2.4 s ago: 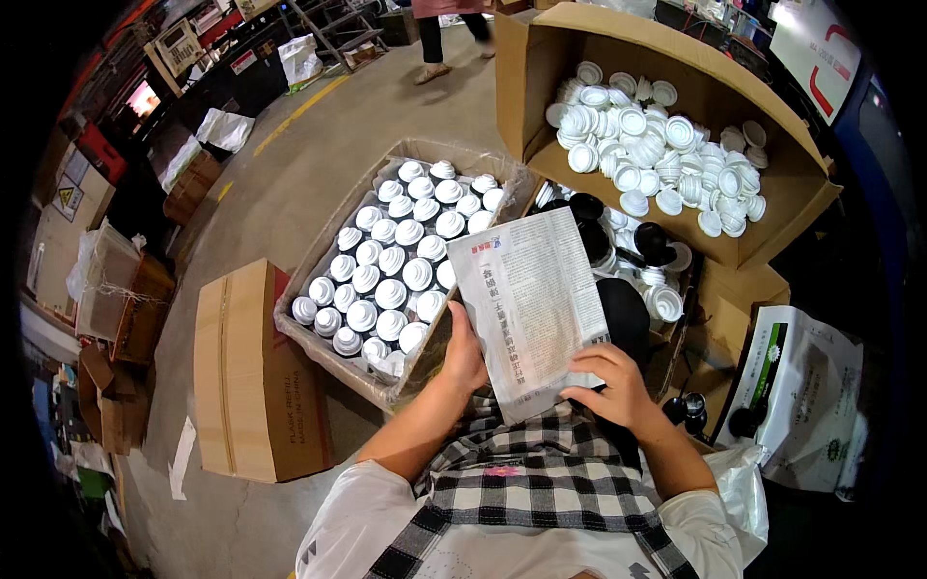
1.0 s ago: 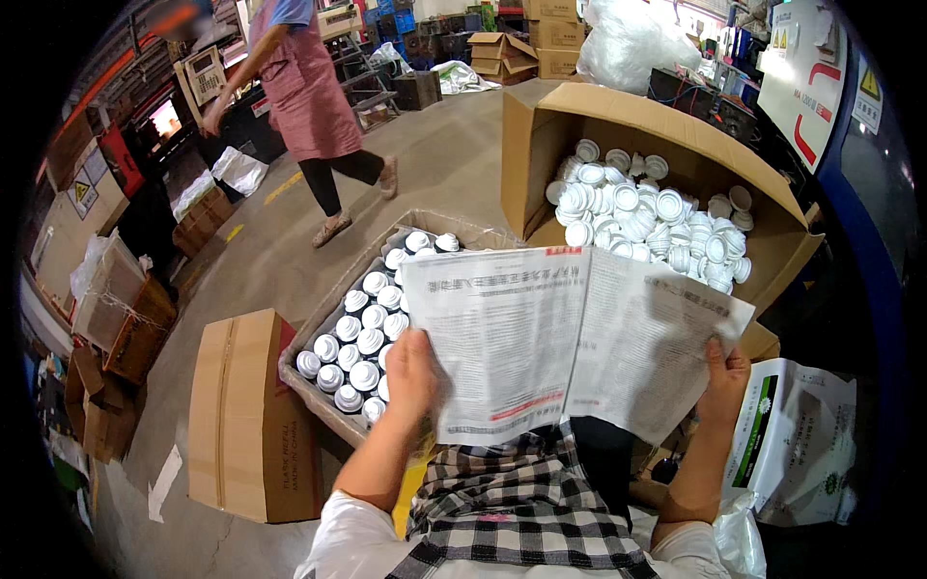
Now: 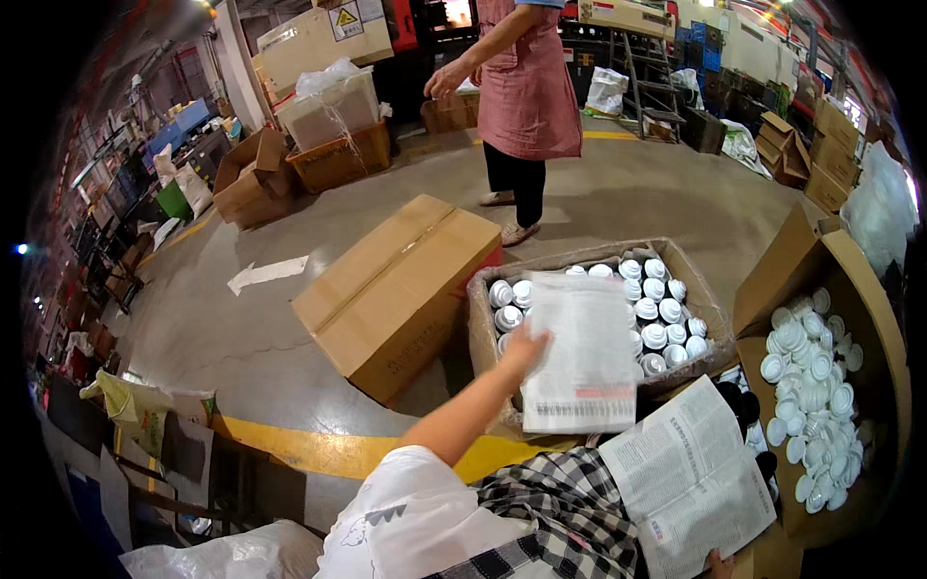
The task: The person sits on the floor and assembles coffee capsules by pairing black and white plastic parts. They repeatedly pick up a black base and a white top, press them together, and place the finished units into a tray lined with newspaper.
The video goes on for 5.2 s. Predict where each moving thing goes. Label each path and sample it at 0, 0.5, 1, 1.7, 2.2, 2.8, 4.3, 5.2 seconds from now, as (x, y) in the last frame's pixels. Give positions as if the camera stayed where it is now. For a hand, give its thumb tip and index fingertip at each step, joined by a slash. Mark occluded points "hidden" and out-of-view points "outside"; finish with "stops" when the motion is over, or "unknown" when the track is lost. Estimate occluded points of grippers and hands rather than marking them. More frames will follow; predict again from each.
large newspaper sheet with red borders: (687, 481) (690, 469) (720, 464) (724, 427) (756, 427) (736, 432) (630, 406) (634, 326)
folded newspaper with red stripe: (579, 352) (365, 323) stops
left hand: (547, 336)/(534, 325) (424, 343)/(429, 344) (659, 527)/(713, 465) (676, 240)/(672, 233) (727, 187)/(719, 180) (683, 236)/(686, 218) (574, 315)/(573, 298) (543, 214)/(539, 195)
right hand: (719, 555)/(720, 548) (707, 561)/(707, 555) (723, 484)/(724, 469) (797, 505)/(803, 488) (849, 473)/(838, 471) (837, 498)/(826, 496) unknown

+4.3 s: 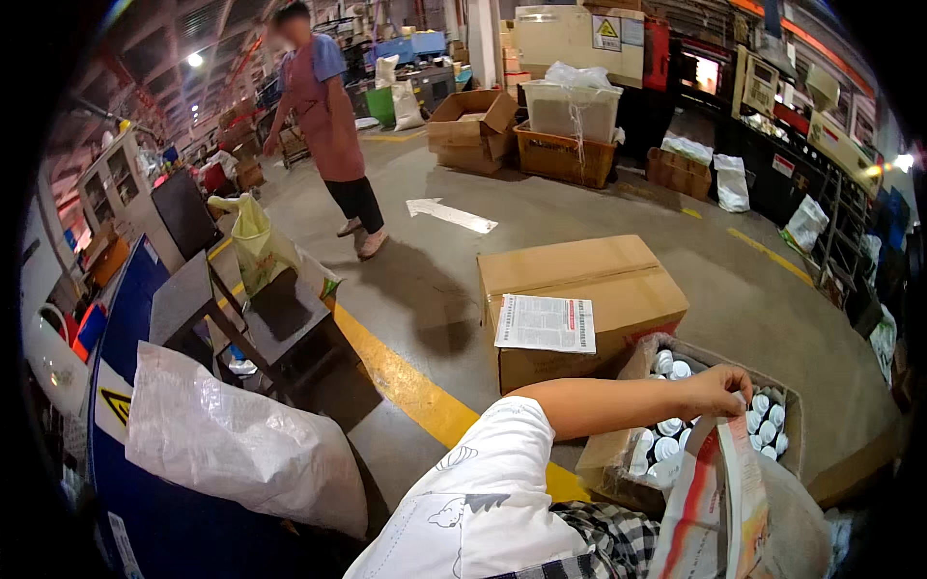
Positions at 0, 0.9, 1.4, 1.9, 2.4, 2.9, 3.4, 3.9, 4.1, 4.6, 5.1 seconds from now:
large newspaper sheet with red borders: (731, 507) (761, 448) (761, 452) hidden hidden hidden hidden hidden hidden hidden hidden
folded newspaper with yellow-green picture: hidden hidden hidden (689, 355) (682, 357) (680, 360) (697, 334) (550, 317) (559, 319) (569, 324) (569, 324)
left hand: (740, 414)/(746, 400) (753, 321)/(755, 304) (747, 303)/(746, 297) (674, 304)/(675, 300) (650, 349)/(640, 335) (660, 352)/(646, 334) (675, 332)/(670, 326) (535, 331)/(524, 338) (552, 331)/(539, 336) (741, 547)/(768, 486) (797, 495)/(800, 504)

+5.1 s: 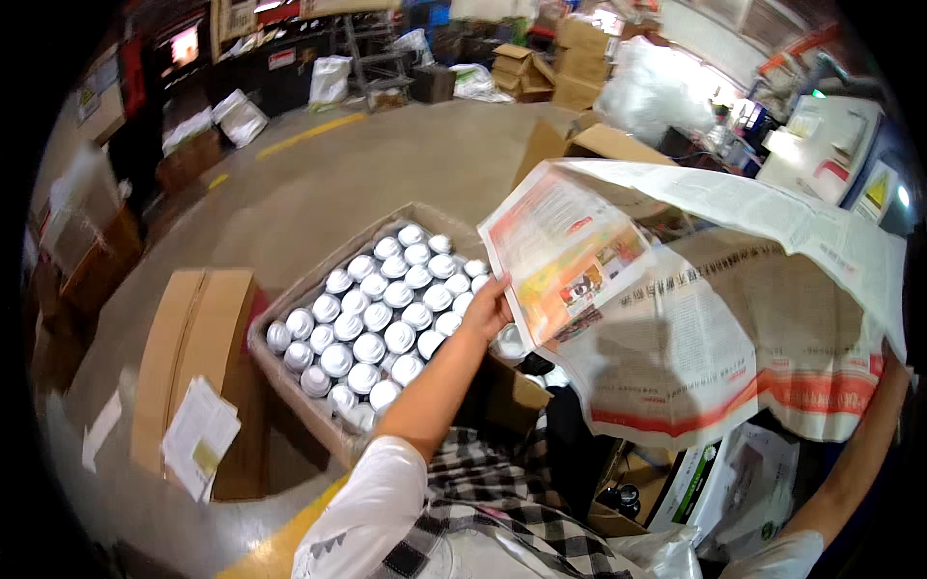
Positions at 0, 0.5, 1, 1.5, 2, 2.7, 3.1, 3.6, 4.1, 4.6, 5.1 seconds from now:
large newspaper sheet with red borders: (695, 297) (451, 281) (386, 322) (383, 329) (388, 335) (387, 334) (401, 355) (394, 338) (388, 339) (378, 336) (396, 351)
left hand: (507, 274)/(520, 270) (249, 314)/(250, 314) (234, 368)/(234, 372) (234, 358)/(233, 369) (332, 349)/(306, 321) (296, 308)/(283, 286) (304, 346)/(279, 324) (318, 351)/(299, 327) (339, 445)/(310, 407) (339, 408)/(320, 402) (297, 344)/(271, 327)
right hand: (863, 326)/(859, 312) (644, 161)/(642, 157) (490, 179)/(494, 177) (481, 228)/(490, 225) (448, 265)/(450, 240) (414, 226)/(415, 206) (413, 220)/(421, 217) (454, 260)/(441, 231) (503, 309)/(496, 269) (487, 291)/(483, 272) (410, 237)/(415, 224)

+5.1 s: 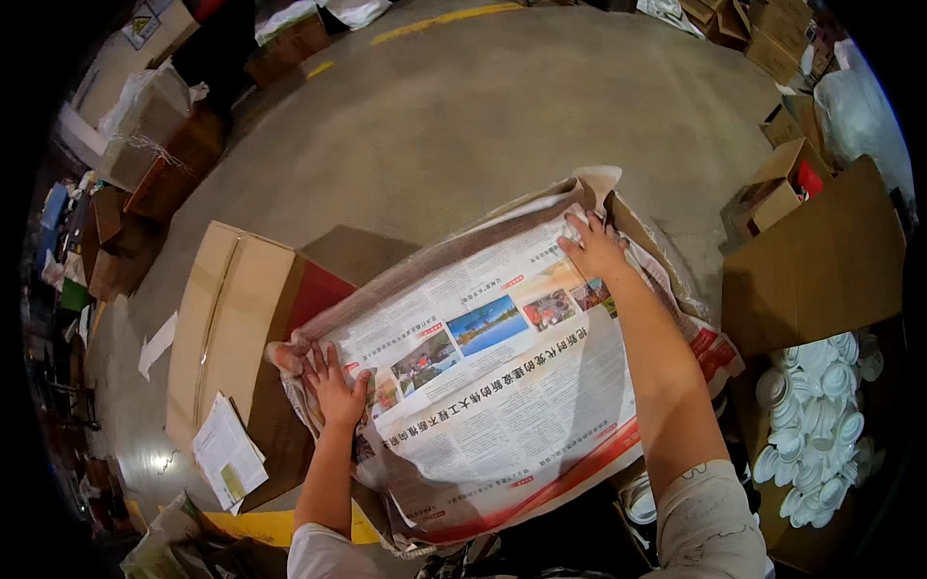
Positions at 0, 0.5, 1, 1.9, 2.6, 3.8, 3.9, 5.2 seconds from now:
large newspaper sheet with red borders: (500, 369) (498, 360) (528, 357) (510, 366) stops
black plastic base: hidden hidden hidden (699, 513) (734, 528) (746, 542) (746, 542) (741, 533)
white plastic top: hidden hidden hidden (794, 474) (756, 539) (749, 559) (749, 559) (739, 546)
left hand: (363, 373)/(329, 347) (353, 362)/(329, 339) (620, 526)/(643, 509) (687, 526)/(687, 517) (728, 528)/(731, 513) (746, 520)/(758, 513) (747, 522)/(758, 514) (728, 547)/(744, 518)
right hand: (560, 244)/(572, 218) (678, 387)/(690, 348) outside (793, 473)/(797, 467) (753, 547)/(749, 507) (719, 570)/(768, 551) (718, 569)/(767, 550) (771, 528)/(752, 512)

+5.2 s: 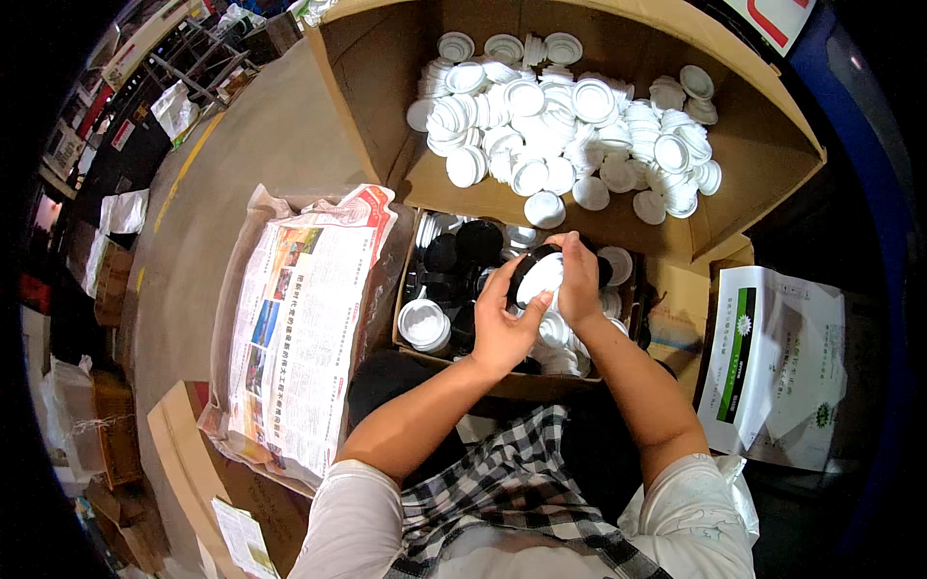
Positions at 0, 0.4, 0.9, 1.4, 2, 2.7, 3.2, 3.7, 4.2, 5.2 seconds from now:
black plastic base: (533, 271) (284, 318) (268, 433) stops
white plastic top: (543, 282) (282, 311) (261, 435) stops
black plastic base: hidden hidden hidden hidden (416, 290) (330, 306) (335, 365) (335, 365) (333, 368) (475, 311)
white plastic top: (545, 210) (545, 210) (545, 210) (545, 210) (539, 209) (496, 235) (482, 304) (467, 319) (455, 323) (512, 293)
left hand: (544, 294)/(523, 257) (285, 328)/(265, 317) (262, 439)/(267, 439) (286, 403)/(276, 395) (419, 265)/(447, 258) (392, 266)/(440, 244) (411, 268)/(486, 275) (443, 274)/(496, 284) (450, 280)/(491, 284) (511, 279)/(493, 258)
right hand: (574, 233)/(545, 245) (569, 224)/(567, 225) (481, 347)/(464, 321) (487, 341)/(485, 325) (538, 223)/(550, 202) (527, 237)/(524, 187) (521, 333)/(517, 262) (512, 350)/(493, 299) (505, 348)/(488, 300) (573, 229)/(529, 236)

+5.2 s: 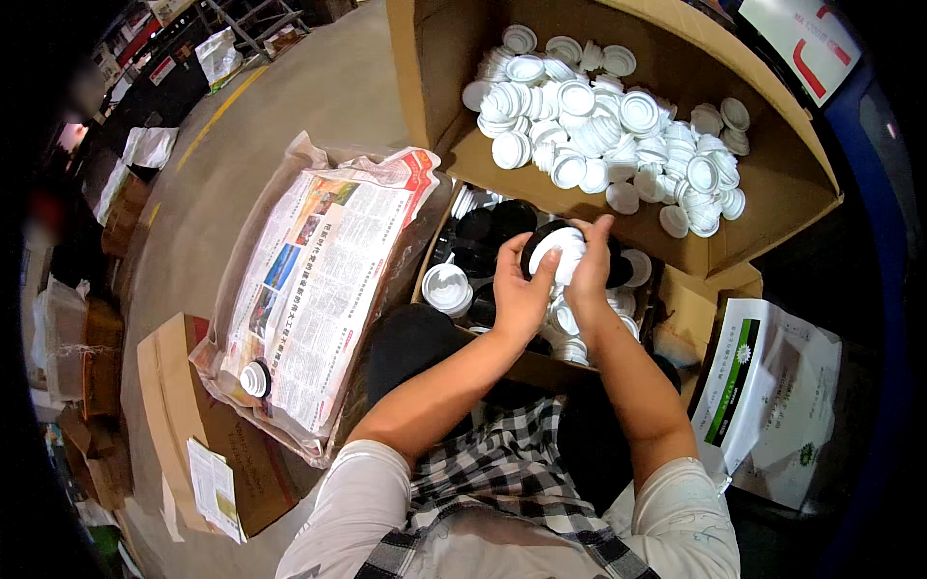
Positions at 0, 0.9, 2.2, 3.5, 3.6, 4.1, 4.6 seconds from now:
black plastic base: (547, 242) (559, 263) hidden (258, 392) stops
white plastic top: (559, 255) (569, 274) hidden (253, 392) stops
black plastic base: hidden hidden (521, 268) (477, 249) (484, 241) (500, 237) (519, 257)
white plastic top: hidden hidden hidden (559, 168) (561, 164) (593, 183) (600, 215)
left hand: (549, 252)/(533, 232) (569, 288)/(557, 248) (276, 377)/(267, 367) (457, 244)/(460, 231) (462, 241)/(469, 222) (457, 225)/(499, 219) (474, 233)/(520, 236)
right hand: (611, 219)/(568, 221) (586, 224)/(566, 243) (568, 227)/(553, 240) (565, 175)/(564, 157) (570, 171)/(567, 150) (608, 181)/(619, 178) (615, 209)/(621, 201)

